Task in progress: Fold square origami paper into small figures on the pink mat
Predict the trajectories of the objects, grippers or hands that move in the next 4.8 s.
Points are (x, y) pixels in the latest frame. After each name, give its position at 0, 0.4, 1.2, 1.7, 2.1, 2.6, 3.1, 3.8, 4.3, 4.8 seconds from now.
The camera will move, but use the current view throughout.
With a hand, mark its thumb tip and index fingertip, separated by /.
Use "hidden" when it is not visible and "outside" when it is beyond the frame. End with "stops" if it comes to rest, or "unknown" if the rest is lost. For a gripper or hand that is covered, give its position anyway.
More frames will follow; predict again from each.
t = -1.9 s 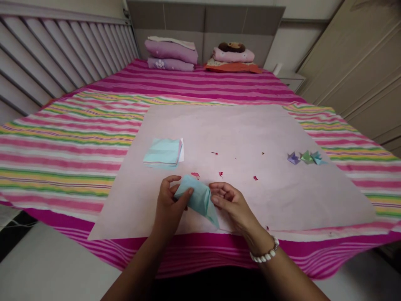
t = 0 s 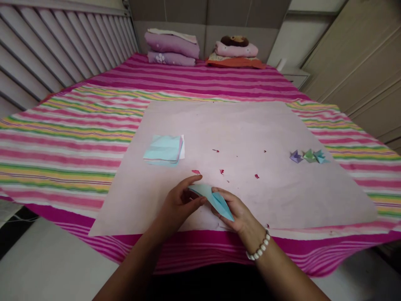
light blue origami paper: (212, 200) (217, 199) (210, 199) (203, 193) (204, 191) (203, 193) (206, 192) (194, 183) (183, 178) (193, 172)
left hand: (207, 199)/(202, 179) (209, 191)/(205, 186) (204, 192)/(200, 191) (200, 189)/(198, 187) (200, 188)/(196, 193) (195, 180)/(193, 194) (194, 180)/(192, 196) (195, 189)/(193, 181) (179, 176)/(183, 181) (189, 173)/(194, 174)
right hand: (212, 191)/(213, 191) (213, 194)/(216, 197) (209, 192)/(208, 190) (210, 194)/(205, 196) (216, 186)/(209, 186) (213, 188)/(208, 183) (217, 183)/(213, 187) (203, 176)/(201, 179) (197, 178)/(195, 173) (204, 171)/(207, 177)

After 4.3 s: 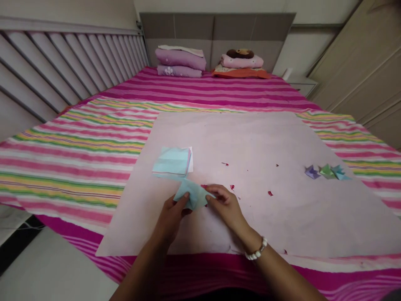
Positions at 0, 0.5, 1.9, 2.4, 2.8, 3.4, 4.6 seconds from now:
light blue origami paper: (193, 194) (204, 189) (228, 197) (229, 200) (235, 213) (227, 221) (228, 223)
left hand: (189, 192)/(193, 197) (200, 191)/(205, 191) (215, 198)/(214, 201) (214, 198)/(211, 208) (208, 201)/(216, 198) (225, 214)/(224, 189) (216, 190)/(220, 198)
right hand: (207, 195)/(206, 189) (216, 189)/(218, 195) (244, 197)/(245, 176) (248, 199)/(249, 174) (253, 202)/(258, 201) (234, 218)/(228, 204) (232, 210)/(227, 207)

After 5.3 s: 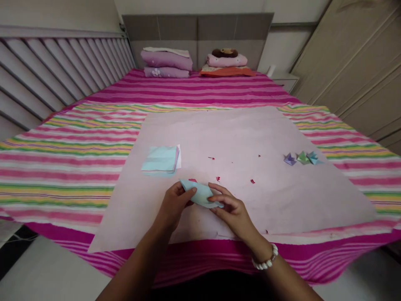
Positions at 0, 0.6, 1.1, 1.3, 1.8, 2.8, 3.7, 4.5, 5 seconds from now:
light blue origami paper: (202, 194) (201, 192) (202, 190) (203, 190) (198, 189) (198, 182) (200, 197) (202, 203) (207, 198)
left hand: (198, 187)/(196, 184) (197, 186)/(197, 185) (201, 189)/(198, 182) (202, 191)/(200, 180) (193, 184)/(191, 176) (201, 191)/(200, 182) (196, 184)/(198, 183) (201, 195)/(194, 187) (191, 184)/(195, 186)
right hand: (211, 210)/(209, 202) (210, 204)/(212, 198) (208, 204)/(207, 202) (210, 198)/(212, 200) (210, 203)/(210, 199) (212, 194)/(218, 200) (203, 201)/(208, 205) (205, 201)/(207, 202) (210, 195)/(211, 198)

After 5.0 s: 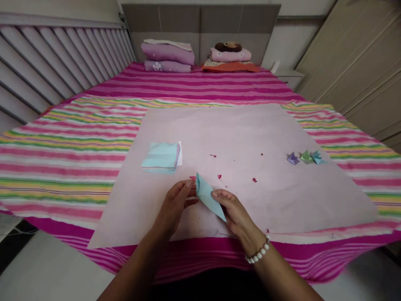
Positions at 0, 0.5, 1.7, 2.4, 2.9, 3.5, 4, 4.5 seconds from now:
light blue origami paper: (208, 196) (202, 196) (207, 199) (203, 203) (204, 204) (206, 203) (199, 204) (200, 202)
left hand: (192, 181)/(197, 183) (202, 195)/(194, 181) (208, 209)/(205, 196) (203, 207)/(197, 207) (206, 205)/(200, 204) (207, 214)/(203, 196) (198, 195)/(193, 198) (198, 191)/(194, 197)
right hand: (212, 194)/(213, 196) (208, 197)/(209, 202) (211, 197)/(215, 207) (208, 199)/(209, 203) (208, 200)/(206, 197) (212, 199)/(207, 197) (215, 199)/(204, 199) (208, 207)/(204, 198)

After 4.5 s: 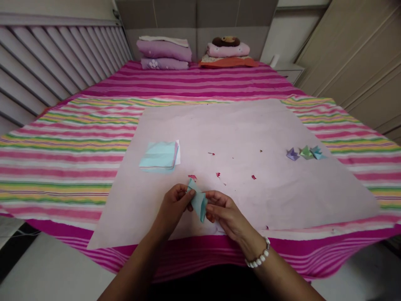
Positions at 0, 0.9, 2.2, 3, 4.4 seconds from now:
light blue origami paper: (198, 201) (199, 201) (206, 189) (205, 194) (211, 191)
left hand: (196, 190)/(192, 195) (198, 193)/(187, 176) (203, 199)/(203, 197) (209, 201)/(204, 191) (202, 194)/(204, 188)
right hand: (205, 206)/(202, 197) (209, 205)/(202, 197) (214, 191)/(213, 195) (208, 199)/(210, 199) (216, 195)/(213, 190)

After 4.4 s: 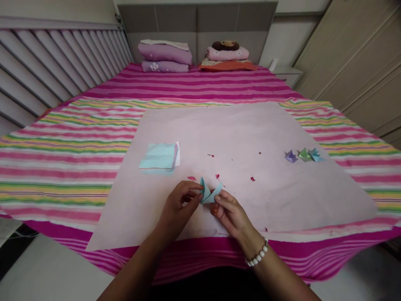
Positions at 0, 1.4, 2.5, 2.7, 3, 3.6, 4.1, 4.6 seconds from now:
light blue origami paper: (210, 192) (206, 192) (208, 200) (206, 200) (208, 203) (211, 196) (211, 192) (208, 191)
left hand: (201, 195)/(203, 190) (200, 197)/(198, 195) (204, 198)/(201, 183) (202, 196)/(198, 182) (206, 199)/(200, 183) (210, 213)/(199, 179) (208, 209)/(198, 181) (197, 190)/(196, 189)
right hand: (215, 197)/(212, 191) (212, 204)/(214, 199) (212, 198)/(213, 187) (213, 203)/(212, 189) (213, 198)/(215, 189) (216, 192)/(218, 192) (218, 190)/(223, 193) (217, 191)/(221, 195)

